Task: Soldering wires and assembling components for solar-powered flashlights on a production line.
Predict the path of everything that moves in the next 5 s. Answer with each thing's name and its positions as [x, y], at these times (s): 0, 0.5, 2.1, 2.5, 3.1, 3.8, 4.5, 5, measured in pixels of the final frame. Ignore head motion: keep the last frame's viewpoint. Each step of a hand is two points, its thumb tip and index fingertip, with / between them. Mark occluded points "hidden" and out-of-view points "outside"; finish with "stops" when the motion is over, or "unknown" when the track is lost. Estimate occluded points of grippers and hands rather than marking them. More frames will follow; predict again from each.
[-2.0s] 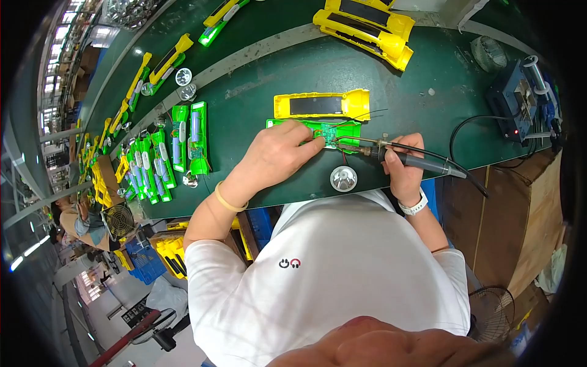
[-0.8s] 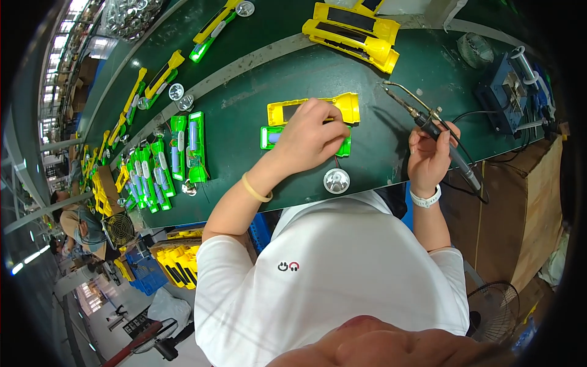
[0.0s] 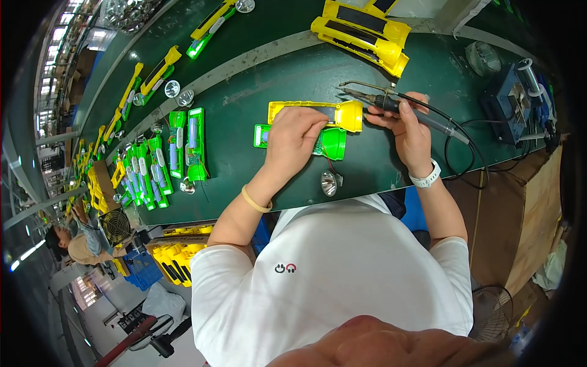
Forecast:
soldering iron: [399, 107] [405, 129] [404, 123] [408, 126] [390, 114] [392, 117] [362, 124] [354, 125]
left hand: [326, 129]/[324, 123] [322, 133]/[325, 128] [322, 130]/[323, 127] [322, 131]/[323, 127] [321, 132]/[323, 128] [305, 137]/[304, 130] [280, 125]/[279, 119] [279, 128]/[280, 123]
right hand: [403, 102]/[401, 96] [390, 127]/[399, 122] [388, 121]/[397, 116] [389, 124]/[398, 118] [385, 109]/[386, 101] [385, 111]/[386, 104] [351, 120]/[363, 113] [335, 126]/[349, 119]

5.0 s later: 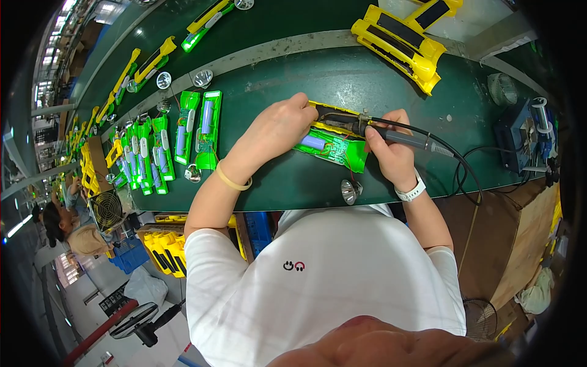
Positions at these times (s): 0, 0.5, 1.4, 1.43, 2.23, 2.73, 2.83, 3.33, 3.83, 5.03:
soldering iron: [385, 134] [384, 131] [456, 81] [454, 77] [440, 92] [443, 104] [442, 107] [440, 109] [444, 107] [460, 163]
yellow solar panel shell: [339, 119] [340, 119] [351, 124] [352, 124] [357, 129] [307, 18] outside [264, 3] stops
green flashlight body with reflector: [326, 147] [326, 147] [326, 147] [326, 147] [326, 147] [302, 39] [279, 8] [252, 18] stops
yellow solar panel shell: [396, 51] [396, 51] [397, 53] [397, 53] [395, 64] [385, 73] [384, 74] [383, 80] [387, 82] [353, 104]
green flashlight body with reflector: hidden hidden hidden hidden hidden outside outside outside [389, 4] [349, 133]
left hand: [306, 125]/[308, 120] [303, 121]/[302, 119] [304, 117]/[303, 114] [304, 117]/[304, 113] [318, 102]/[323, 92] [274, 61]/[265, 40] [261, 30]/[252, 13] outside [352, 10]/outside [309, 143]/[319, 124]
right hand: [366, 132]/[380, 128] [366, 130]/[378, 126] [454, 73]/[451, 62] [448, 71]/[447, 60] [443, 93]/[440, 81] [446, 104]/[440, 93] [444, 105]/[439, 95] [444, 112]/[438, 102] [442, 104]/[437, 95] [469, 166]/[464, 153]

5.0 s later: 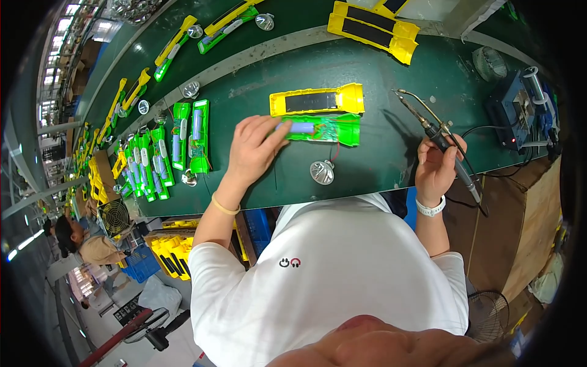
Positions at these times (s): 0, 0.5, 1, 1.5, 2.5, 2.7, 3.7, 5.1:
soldering iron: [444, 147] [406, 146] [399, 136] [405, 134] [429, 136] [401, 149] [444, 129] [395, 113]
green flashlight body with reflector: [315, 128] [310, 126] [311, 125] [310, 126] [310, 125] [309, 125] [309, 125] [301, 131]
left hand: [285, 142]/[289, 124] [303, 147]/[302, 142] [301, 145]/[303, 140] [307, 141]/[317, 135] [305, 139]/[318, 131] [305, 139]/[318, 131] [334, 126]/[341, 112] [319, 119]/[322, 115]
right hand: [454, 149]/[448, 136] [408, 144]/[405, 131] [400, 135]/[394, 121] [396, 131]/[409, 124] [435, 131]/[430, 126] [391, 143]/[401, 138] [452, 121]/[447, 117] [382, 110]/[391, 107]

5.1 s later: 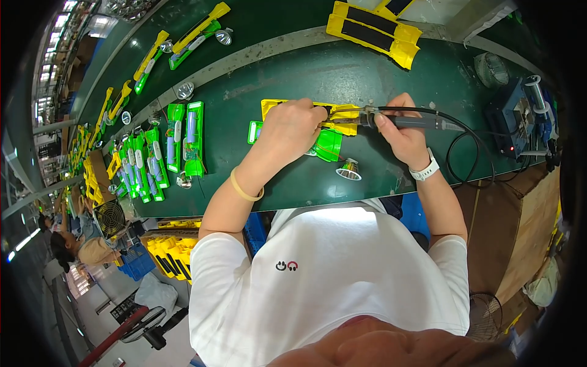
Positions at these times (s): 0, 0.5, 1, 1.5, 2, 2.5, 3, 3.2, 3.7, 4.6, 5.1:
soldering iron: [393, 121] [394, 100] [389, 100] [356, 110] [345, 113] [437, 76] [446, 115] [437, 105] [419, 88] [421, 94] [442, 118]
yellow solar panel shell: [310, 115] [310, 115] [310, 114] [305, 108] [302, 108] [313, 110] [315, 110] [316, 110] [267, 26] [239, 14] [239, 14]
green flashlight body with reflector: [295, 139] [289, 140] [289, 140] [289, 140] [289, 140] [289, 140] [289, 140] [289, 140] [268, 38] [230, 30] [230, 30]
yellow solar panel shell: [371, 38] [371, 38] [371, 38] [371, 38] [371, 38] [367, 37] [375, 54] [373, 54] [365, 52] [357, 71] [316, 109]
green flashlight body with reflector: hidden hidden hidden hidden hidden hidden hidden hidden outside [273, 63] [310, 137]
left hand: [315, 125]/[317, 122] [316, 124]/[318, 120] [302, 126]/[300, 117] [273, 114]/[274, 112] [273, 112]/[274, 111] [272, 112]/[273, 109] [283, 100]/[282, 94] [286, 107]/[288, 95] [249, 57]/[238, 39] [257, 64]/[270, 42] [265, 163]/[257, 151]
right hand: [379, 117]/[390, 114] [387, 93]/[389, 85] [382, 94]/[384, 88] [341, 110]/[352, 99] [326, 115]/[338, 106] [441, 73]/[436, 61] [453, 114]/[447, 99] [444, 104]/[440, 90] [425, 85]/[420, 75] [423, 95]/[417, 84] [452, 116]/[442, 105]

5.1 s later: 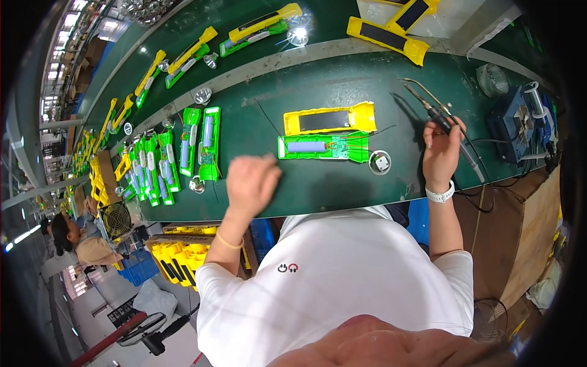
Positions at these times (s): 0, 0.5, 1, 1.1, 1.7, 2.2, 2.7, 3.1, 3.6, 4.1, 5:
soldering iron: [448, 128] [419, 159] [410, 162] [407, 161] [446, 136] [406, 111] [411, 136] [404, 134] [400, 113] [398, 115] [364, 128]
yellow solar panel shell: [329, 119] [329, 119] [329, 119] [329, 119] [329, 119] [326, 122] [322, 127] [323, 128] [323, 126] [324, 127] [315, 124]
green flashlight body with reflector: [324, 147] [327, 148] [328, 147] [328, 147] [329, 148] [318, 150] [307, 150] stops
left hand: [280, 172]/[274, 159] [319, 156]/[331, 147] [322, 159]/[332, 153] [321, 159]/[332, 153] [357, 151]/[359, 129] [344, 139]/[345, 135] [333, 135]/[331, 131] [333, 134]/[332, 131] [335, 132]/[333, 130] [317, 144]/[315, 140] [288, 128]/[287, 126]
right hand: [456, 127]/[447, 116] [417, 153]/[424, 147] [395, 159]/[405, 153] [392, 159]/[402, 153] [453, 133]/[448, 127] [400, 105]/[398, 99] [397, 132]/[405, 128] [391, 133]/[398, 127] [394, 108]/[396, 100] [390, 110]/[392, 104] [347, 127]/[358, 120]

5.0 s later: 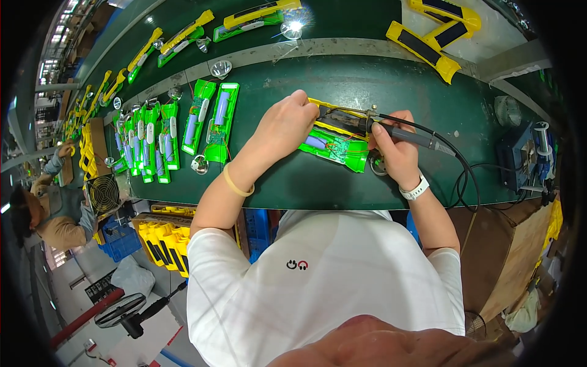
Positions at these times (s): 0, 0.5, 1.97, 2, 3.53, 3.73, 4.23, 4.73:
soldering iron: [390, 132] [383, 131] [459, 84] [457, 86] [443, 120] [441, 117] [452, 132] [428, 156]
yellow solar panel shell: [341, 119] [339, 121] [348, 124] [347, 124] outside stops
yellow solar panel shell: [423, 50] [423, 50] [414, 49] [412, 50] [393, 90] [382, 88] [343, 103] [343, 103]
green flashlight body with reflector: hidden hidden hidden hidden [352, 22] [344, 136] stops
left hand: [311, 118]/[310, 116] [306, 121]/[306, 119] [313, 108]/[312, 102] [314, 108]/[315, 101] [318, 20]/[337, 5] [334, 143]/[353, 118] [283, 148]/[288, 130] [345, 144]/[354, 140]
right hand: [374, 128]/[385, 123] [367, 129]/[377, 123] [462, 78]/[458, 70] [461, 83]/[456, 74] [450, 125]/[444, 114] [445, 114]/[436, 103] [467, 139]/[455, 124] [426, 149]/[432, 147]

